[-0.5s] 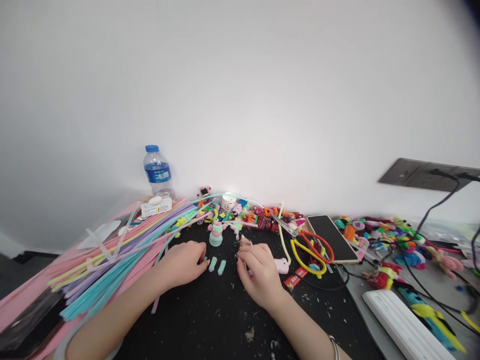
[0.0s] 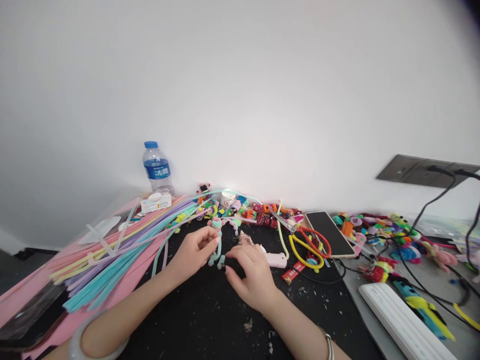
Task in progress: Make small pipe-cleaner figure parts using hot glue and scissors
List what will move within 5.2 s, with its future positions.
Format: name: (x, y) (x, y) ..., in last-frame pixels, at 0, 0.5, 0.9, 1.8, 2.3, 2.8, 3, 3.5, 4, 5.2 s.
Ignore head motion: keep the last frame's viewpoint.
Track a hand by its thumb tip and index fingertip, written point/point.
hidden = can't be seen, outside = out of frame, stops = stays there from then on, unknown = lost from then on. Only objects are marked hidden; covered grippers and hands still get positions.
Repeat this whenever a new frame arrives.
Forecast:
pale pink pipe cleaner length: hidden hidden hidden hidden (243, 219) (245, 218) (234, 227) (246, 273) (250, 270) (256, 271)
short mint pipe cleaner piece: (219, 246) (228, 249) (224, 252) (239, 284) hidden hidden hidden hidden hidden hidden
left hand: (220, 238)/(219, 245) (225, 243)/(225, 251) (225, 242)/(221, 255) (237, 288)/(231, 300) (223, 252)/(208, 261) (224, 243)/(216, 256) (222, 236)/(227, 232) (233, 256)/(231, 263) (228, 245)/(226, 254) (236, 267)/(230, 279)
right hand: (228, 265)/(226, 259) (235, 258)/(228, 256) (232, 255)/(227, 255) (242, 264)/(246, 279) (256, 237)/(251, 231) (267, 235)/(258, 222) (270, 247)/(259, 229) (235, 269)/(246, 276) (240, 265)/(246, 279) (237, 265)/(238, 288)

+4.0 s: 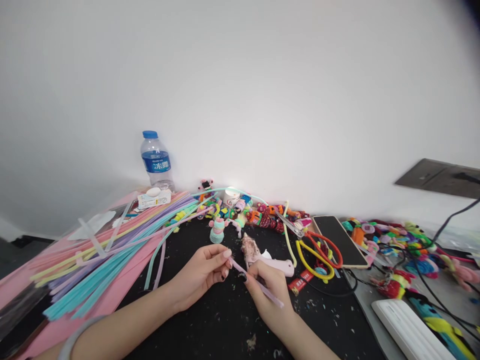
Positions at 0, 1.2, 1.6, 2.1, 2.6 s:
pale pink pipe cleaner length: (256, 282) (263, 284) (268, 280) (265, 284) (264, 292)
left hand: (232, 252)/(229, 261) (241, 278)/(233, 290) (243, 276)/(236, 289) (243, 275)/(235, 287) (238, 260)/(234, 275)
right hand: (245, 274)/(250, 291) (242, 276)/(242, 301) (246, 269)/(248, 294) (245, 273)/(245, 298) (244, 276)/(246, 301)

